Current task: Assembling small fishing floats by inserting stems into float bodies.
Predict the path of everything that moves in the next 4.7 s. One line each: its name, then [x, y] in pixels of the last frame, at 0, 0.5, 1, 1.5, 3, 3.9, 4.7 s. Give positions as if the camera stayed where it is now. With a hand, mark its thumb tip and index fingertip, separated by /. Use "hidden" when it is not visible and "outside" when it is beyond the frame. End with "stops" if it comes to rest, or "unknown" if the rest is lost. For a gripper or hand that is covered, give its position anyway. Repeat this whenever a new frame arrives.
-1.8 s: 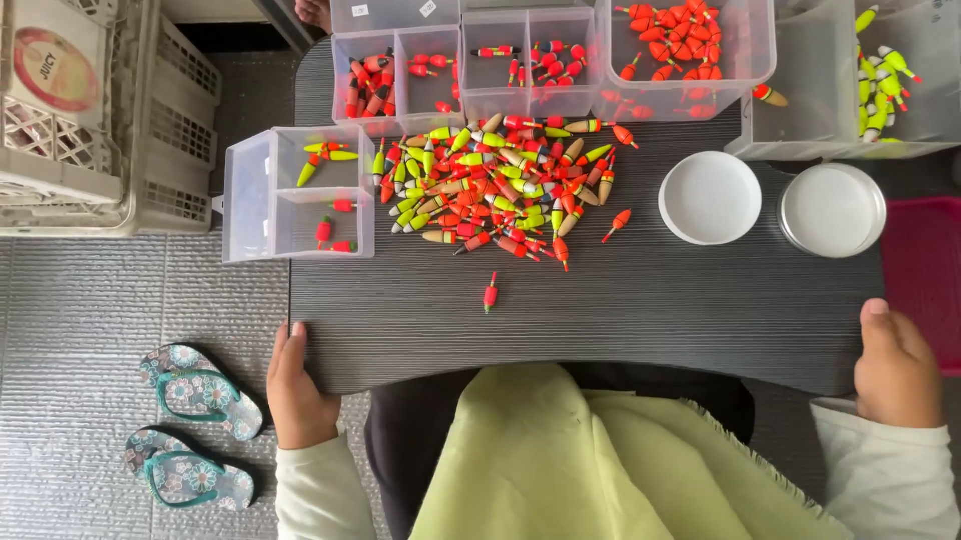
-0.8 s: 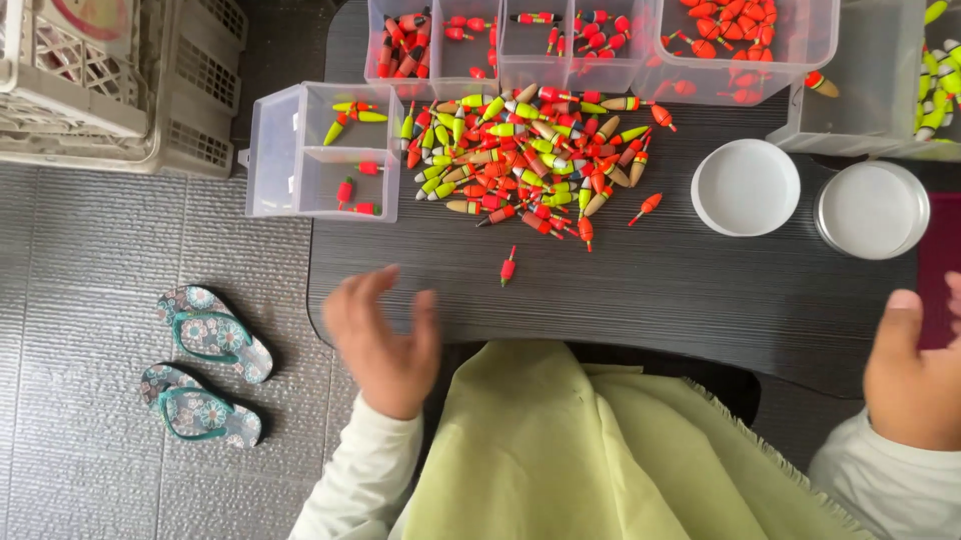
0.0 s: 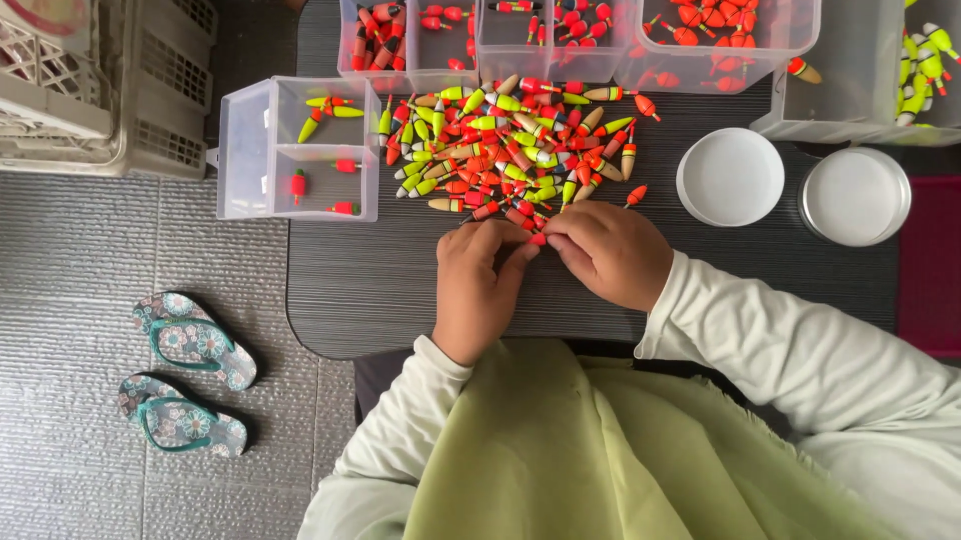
left hand: [536, 248]/[524, 240] [540, 242]/[531, 239] [543, 249]/[530, 240] [542, 245]/[534, 234] [540, 243]/[538, 234] [533, 245]/[542, 226] [533, 247]/[533, 237]
right hand: [554, 240]/[548, 227] [559, 236]/[553, 237] [557, 232]/[563, 247] [558, 230]/[563, 247] [559, 229]/[561, 244] [559, 233]/[555, 239] [554, 238]/[552, 237]

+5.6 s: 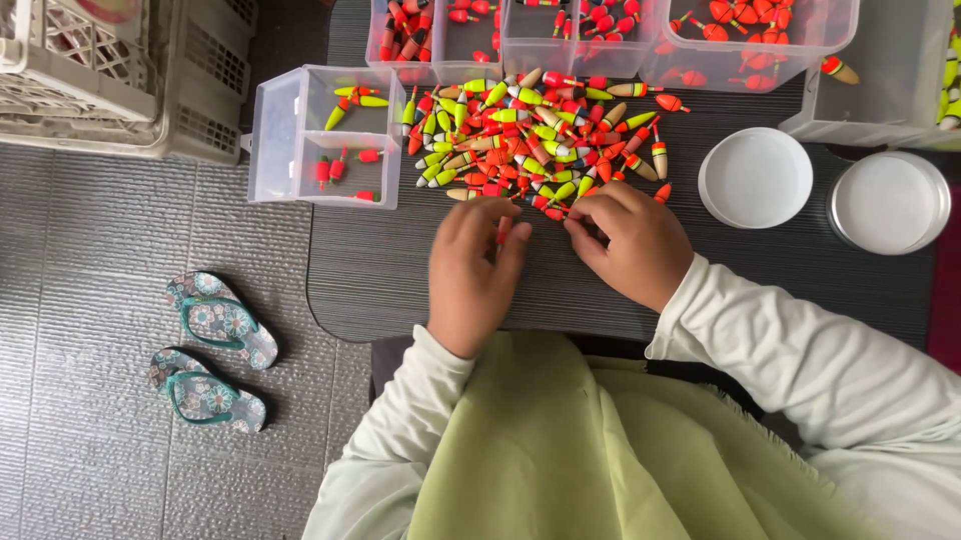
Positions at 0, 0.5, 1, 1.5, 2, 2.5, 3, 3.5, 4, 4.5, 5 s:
small red float: [505, 228] [555, 235] stops
left hand: [521, 222]/[511, 213] [555, 230]/[552, 233] [559, 237]/[560, 226] [566, 238]/[558, 233] [565, 237]/[558, 231] stops
right hand: [572, 226]/[575, 213] [575, 238]/[573, 228] [579, 236]/[573, 237] [579, 238]/[572, 234] [580, 236]/[572, 231] stops

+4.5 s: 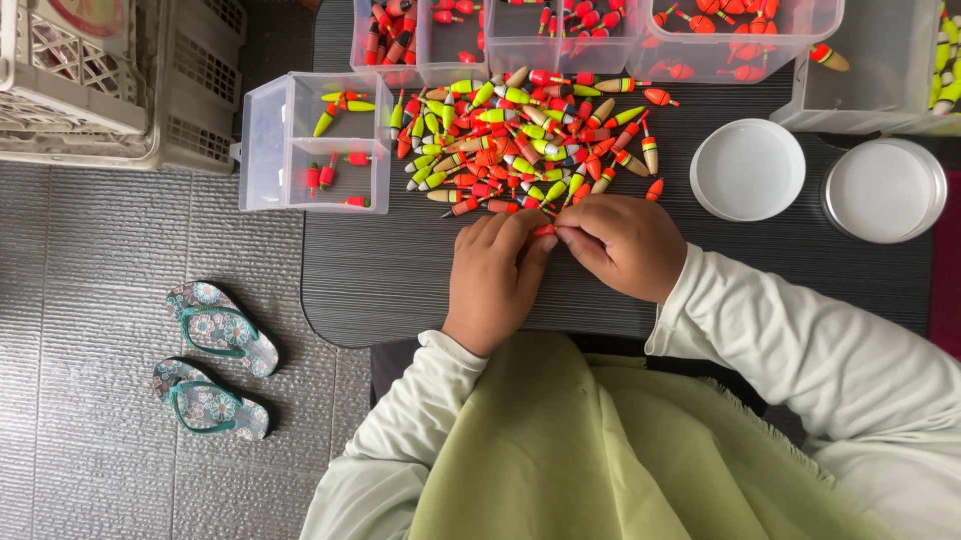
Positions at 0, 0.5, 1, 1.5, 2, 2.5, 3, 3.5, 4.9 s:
small red float: [544, 231] [542, 230] [545, 229] [497, 140] [444, 41] stops
red float with dark base: hidden hidden hidden [527, 203] [527, 203] [529, 237] [540, 234] stops
left hand: [550, 234]/[545, 222] [550, 235]/[545, 223] [547, 234]/[546, 221] [454, 76]/[432, 23] [528, 238]/[523, 217] [520, 226]/[523, 236] [546, 239]/[534, 225] [547, 239]/[541, 224] [546, 237]/[542, 218]
right hand: [570, 232]/[558, 223] [570, 231]/[557, 224] [569, 230]/[562, 224] [577, 202]/[573, 182] [554, 209]/[559, 197] [554, 232]/[553, 224] [560, 233]/[555, 230] stops

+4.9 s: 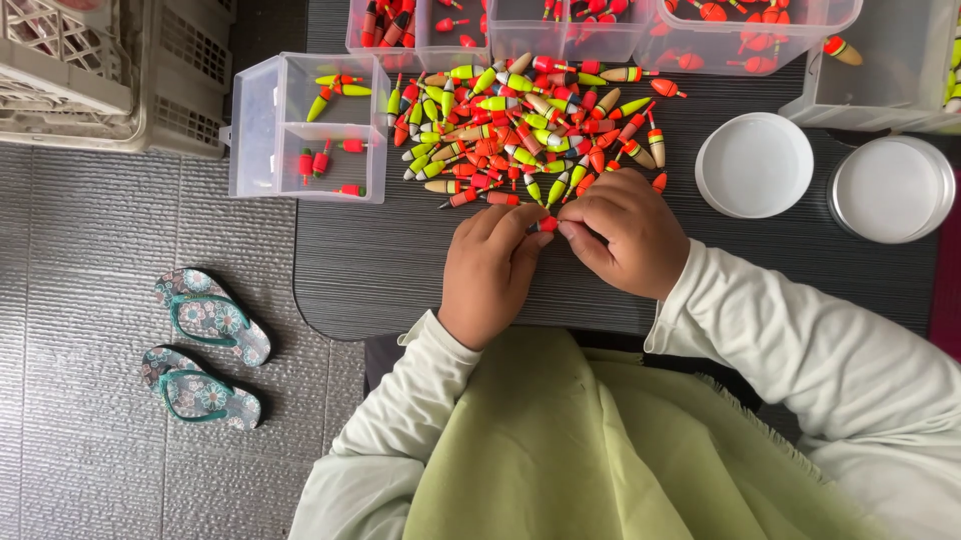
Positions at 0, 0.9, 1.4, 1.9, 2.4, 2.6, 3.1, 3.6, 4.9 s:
red float with dark base: [547, 224] [537, 204] hidden hidden hidden hidden hidden hidden hidden
yellow float with white end: [557, 191] [557, 191] [557, 191] [559, 192] [552, 206] [558, 210] stops
left hand: [547, 230]/[543, 210] [540, 210]/[533, 191] [564, 22]/outside [541, 241]/[531, 216] [535, 217]/[537, 211] stops
right hand: [567, 224]/[558, 217] [561, 213]/[560, 191] [579, 205]/[576, 177] [560, 201]/[556, 178] [560, 207]/[556, 192] [560, 209]/[561, 192] [562, 210]/[580, 207] [558, 214]/[565, 192] [557, 220]/[567, 199]

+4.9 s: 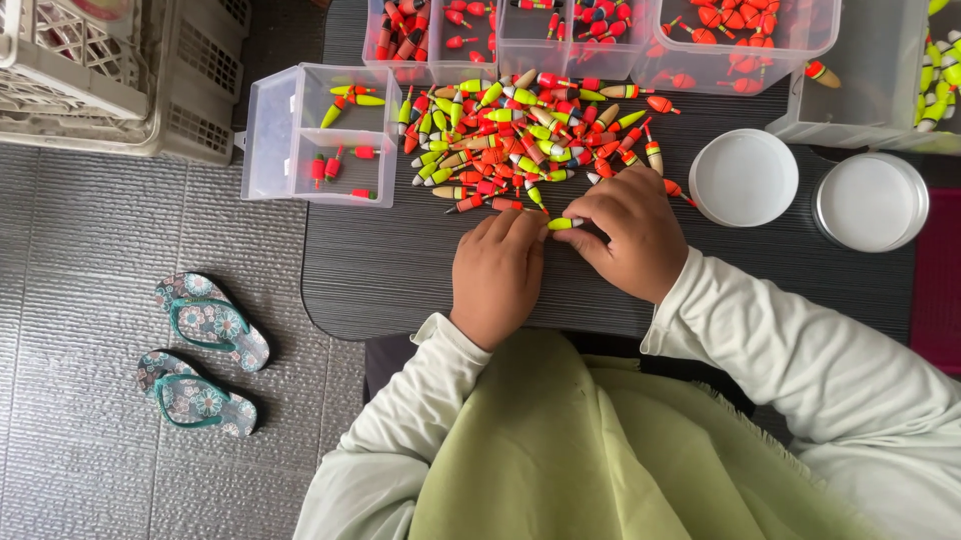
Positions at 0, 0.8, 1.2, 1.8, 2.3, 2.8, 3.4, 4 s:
yellow float with white end: [563, 224] [563, 228] [563, 226] [721, 115] hidden hidden hidden hidden
yellow float with white end: [607, 180] [607, 180] [607, 180] [607, 180] [607, 180] [589, 187] [559, 233] [559, 234]
left hand: [542, 230]/[545, 222] [543, 230]/[545, 225] [543, 229]/[545, 226] [554, 236]/[555, 213] stops
right hand: [558, 231]/[568, 211] [560, 230]/[570, 217] [558, 233]/[569, 216] [722, 131]/[747, 110] [695, 167]/[710, 161] [601, 199]/[612, 180] [575, 233]/[576, 225] [578, 237]/[582, 242]

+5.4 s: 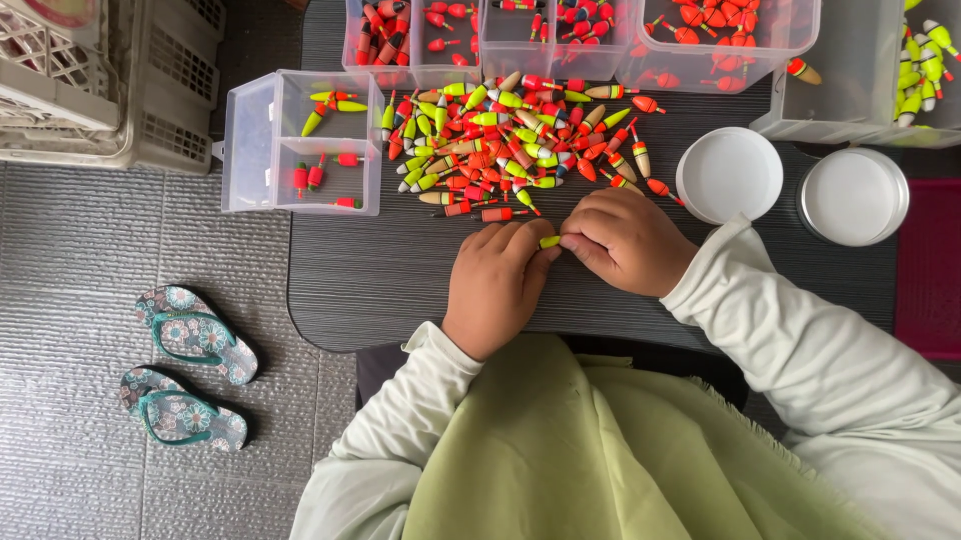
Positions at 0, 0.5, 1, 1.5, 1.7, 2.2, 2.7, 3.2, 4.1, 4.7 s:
yellow float with white end: [550, 241] [551, 239] [554, 239] [547, 244] [552, 237] [620, 185] hidden hidden hidden hidden
orange oval float: [633, 202] [633, 202] [633, 202] [633, 202] [633, 202] [633, 202] [633, 202] [591, 212] [558, 238] [560, 241]
right hand: [565, 236]/[568, 240] [566, 237]/[567, 241] [566, 237]/[566, 240] [562, 238]/[566, 238] [566, 234]/[566, 233] [661, 180]/[662, 181] [828, 109]/[842, 97] [617, 210]/[625, 206] [560, 242]/[552, 228] [555, 250]/[564, 226]

